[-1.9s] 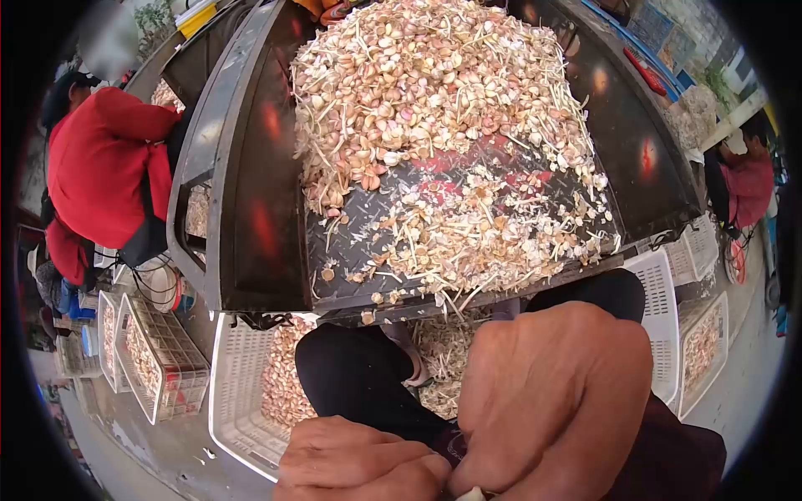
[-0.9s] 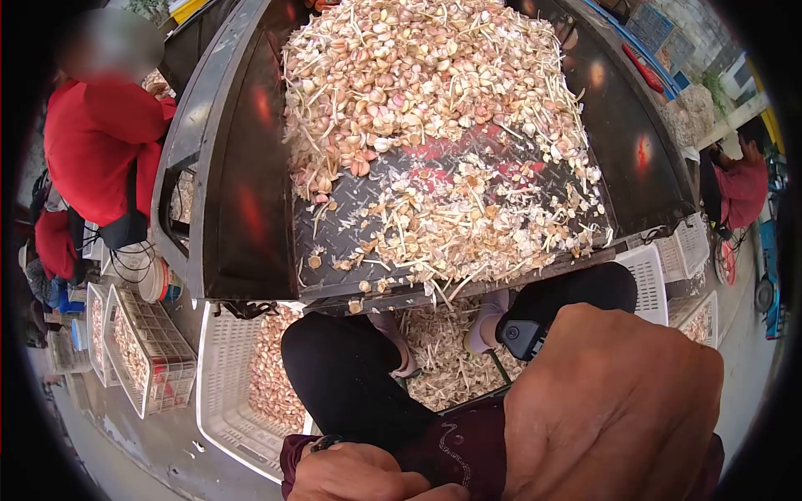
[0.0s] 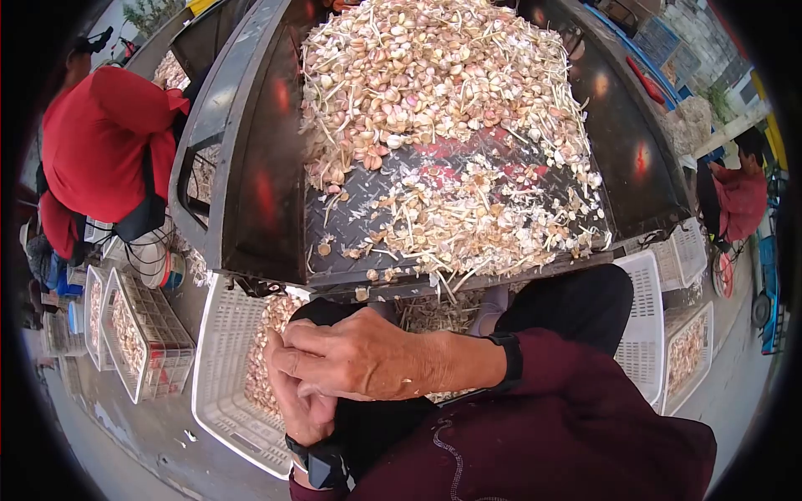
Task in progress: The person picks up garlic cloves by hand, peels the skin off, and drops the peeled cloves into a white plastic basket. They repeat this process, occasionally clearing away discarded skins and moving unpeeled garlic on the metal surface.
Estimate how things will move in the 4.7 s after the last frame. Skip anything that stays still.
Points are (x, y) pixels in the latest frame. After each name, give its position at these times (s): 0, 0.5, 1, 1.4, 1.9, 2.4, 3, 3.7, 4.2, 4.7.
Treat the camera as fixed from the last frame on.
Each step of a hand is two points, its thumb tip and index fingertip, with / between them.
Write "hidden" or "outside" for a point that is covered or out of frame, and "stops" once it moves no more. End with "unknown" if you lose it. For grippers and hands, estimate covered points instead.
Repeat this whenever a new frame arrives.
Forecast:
garlic clove: hidden hidden (308, 317) (376, 266) (376, 268) (461, 444) hidden hidden hidden hidden
white garlic clove: hidden hidden hidden hidden hidden hidden hidden hidden (393, 168) (388, 204)
left hand: (262, 337)/(293, 332) (246, 375)/(251, 371) (305, 309)/(309, 292) (374, 259)/(380, 253) (368, 270)/(376, 251) (437, 421)/(457, 407) outside/(332, 487) (246, 330)/(256, 319) (365, 198)/(359, 186) (387, 203)/(396, 204)
right hand: (313, 368)/(283, 347) (338, 188)/(331, 186) (363, 209)/(361, 209) (393, 257)/(385, 254) (401, 251)/(388, 253) (487, 414)/(477, 403) outside (388, 127)/(382, 117) (394, 177)/(389, 168) (398, 209)/(389, 205)

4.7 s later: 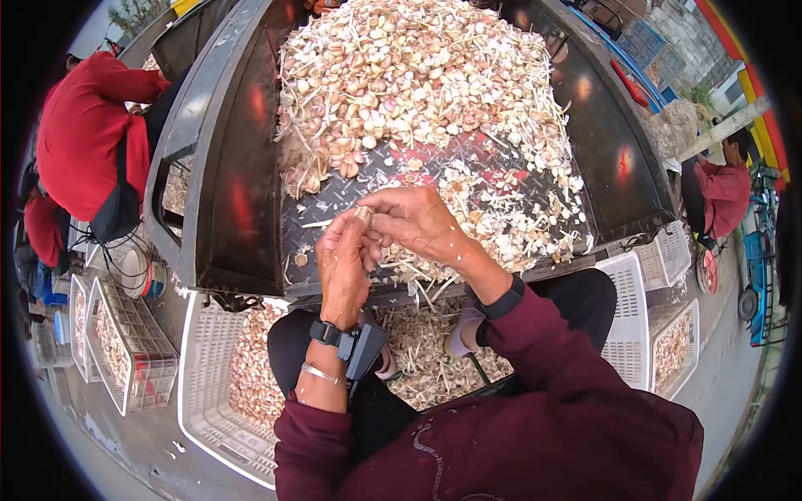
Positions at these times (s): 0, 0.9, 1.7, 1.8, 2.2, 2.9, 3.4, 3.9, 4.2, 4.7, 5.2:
white garlic clove: (363, 215) (372, 218) (365, 219) (366, 218) (369, 221) (377, 223) (383, 225) (386, 239) (459, 353) (417, 339) (384, 326)
left hand: (363, 214)/(372, 214) (362, 215)/(367, 218) (357, 213)/(360, 215) (357, 212)/(359, 214) (360, 214)/(361, 214) (347, 214)/(350, 215) (374, 230)/(381, 211) (390, 251)/(382, 221) (459, 348)/(456, 302) (488, 480)/outside (396, 334)/(376, 299)
right hand: (373, 220)/(364, 216) (390, 211)/(380, 210) outside/(577, 467) outside/(580, 461) outside (302, 287)/(298, 247) (388, 209)/(383, 211) (404, 229)/(389, 230) (474, 334)/(469, 318) (517, 485)/(535, 485) (395, 322)/(396, 308)

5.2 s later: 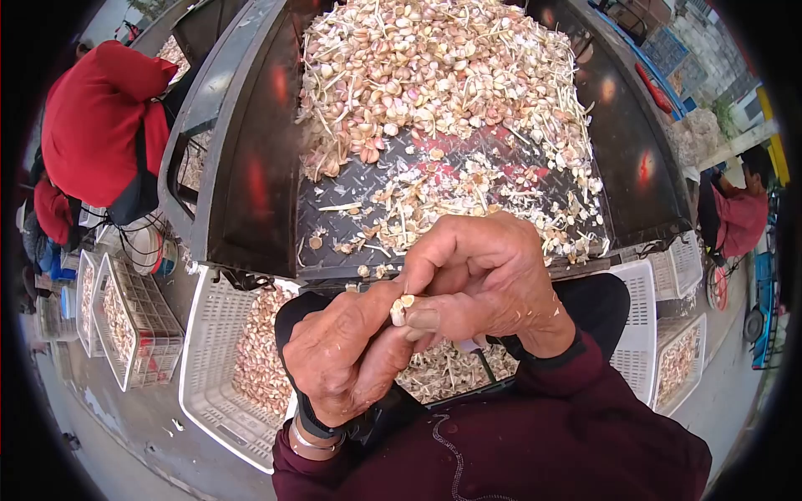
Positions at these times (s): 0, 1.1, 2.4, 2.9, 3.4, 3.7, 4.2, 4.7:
garlic clove: hidden hidden hidden (367, 190) (377, 196) (408, 238) (376, 234) (358, 231)
left hand: (413, 319)/(394, 281) (283, 330)/(296, 349) (363, 191)/(375, 198) (364, 190)/(361, 184) (376, 195)/(387, 186) (409, 252)/(399, 220) (471, 440)/(493, 435) (348, 200)/(374, 207)
right hand: (412, 305)/(415, 291) (410, 134)/(412, 128) (379, 139)/(382, 131) (385, 172)/(385, 163) (394, 187)/(391, 185) (423, 225)/(412, 214) (530, 439)/(542, 427) (389, 142)/(389, 144)

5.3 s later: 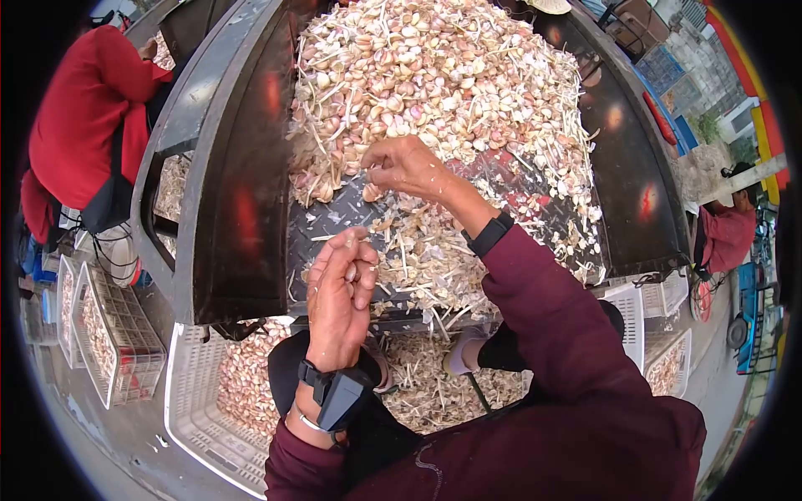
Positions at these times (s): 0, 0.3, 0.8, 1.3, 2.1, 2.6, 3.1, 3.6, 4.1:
garlic clove: (367, 169) (379, 240) (504, 450) (412, 350) (353, 272) hidden hidden hidden hidden
pinkish garlic piece: (372, 192) (372, 192) (372, 192) (372, 192) (370, 192) (359, 224) (381, 240) (387, 252) (387, 258)
left hand: (350, 239)/(364, 233) (377, 249)/(375, 225) (474, 423)/(489, 421) outside (346, 239)/(358, 234) (355, 232)/(362, 219) (373, 240)/(383, 238) (375, 248)/(386, 245) (375, 252)/(379, 254)
right hand: (375, 172)/(374, 164) (391, 240)/(381, 233) (536, 433)/(521, 414) (588, 491)/(570, 479) (370, 184)/(370, 166) (367, 226)/(363, 224) (394, 237)/(383, 232) (396, 251)/(393, 246) (411, 266)/(409, 260)

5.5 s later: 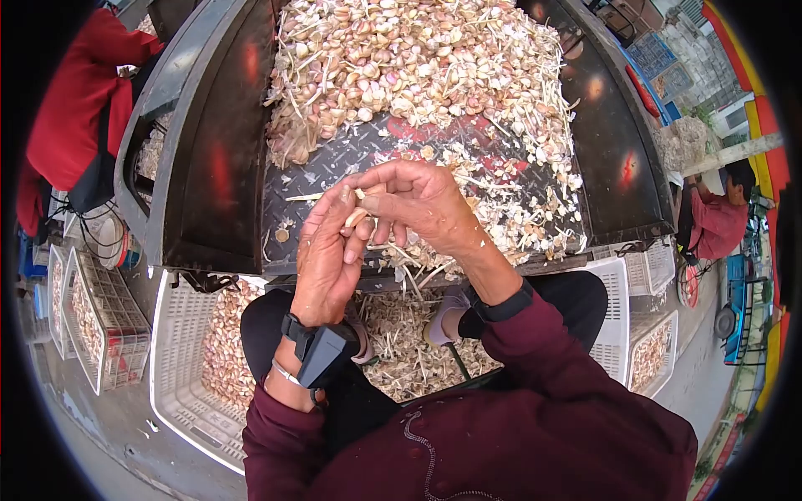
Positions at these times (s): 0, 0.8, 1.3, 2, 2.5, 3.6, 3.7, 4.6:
pinkish garlic piece: (357, 207) (431, 199) (447, 202) (466, 257) (403, 344) outside outside hidden
left hand: (342, 190)/(357, 178) outside outside (243, 412)/(248, 401) (257, 373)/(232, 334) outside outside (192, 368)/(205, 362)
right hand: (370, 198)/(359, 187) (449, 200)/(434, 192) (466, 202)/(453, 193) (493, 248)/(476, 238) (428, 326)/(407, 322) unknown

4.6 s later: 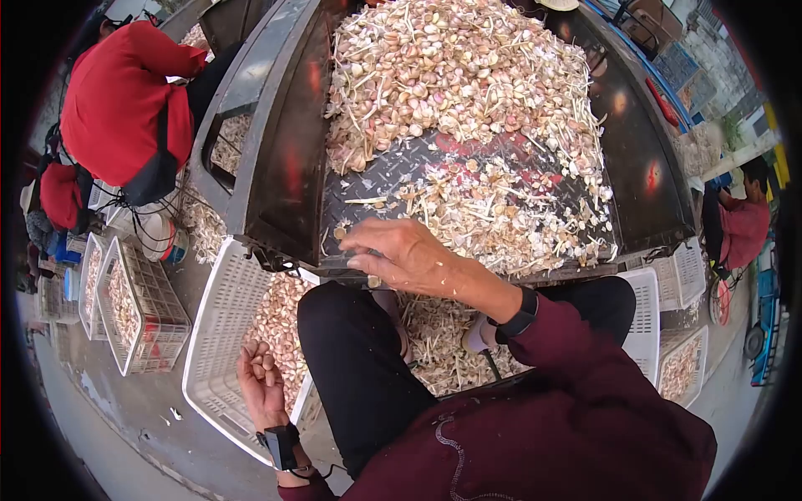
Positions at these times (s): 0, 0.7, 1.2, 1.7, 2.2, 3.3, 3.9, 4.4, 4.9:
heap of garlic skins and stems: (482, 219) (482, 219) (526, 236) (520, 250) (514, 245) (499, 242) stops
left hand: (239, 348)/(252, 344) (238, 338)/(248, 329) (409, 293)/(409, 269) (463, 253)/(473, 211) (467, 222)/(469, 186) (457, 172)/(462, 162) (463, 171)/(463, 165) (457, 181)/(459, 168) (460, 189)/(457, 176)
right hand: (358, 263)/(350, 250) (399, 155)/(392, 146) (507, 199)/(511, 171) (487, 285)/(471, 247) (480, 222)/(481, 191) (475, 170)/(461, 162) (470, 167)/(468, 166) (475, 163)/(463, 163) (466, 179)/(462, 176)

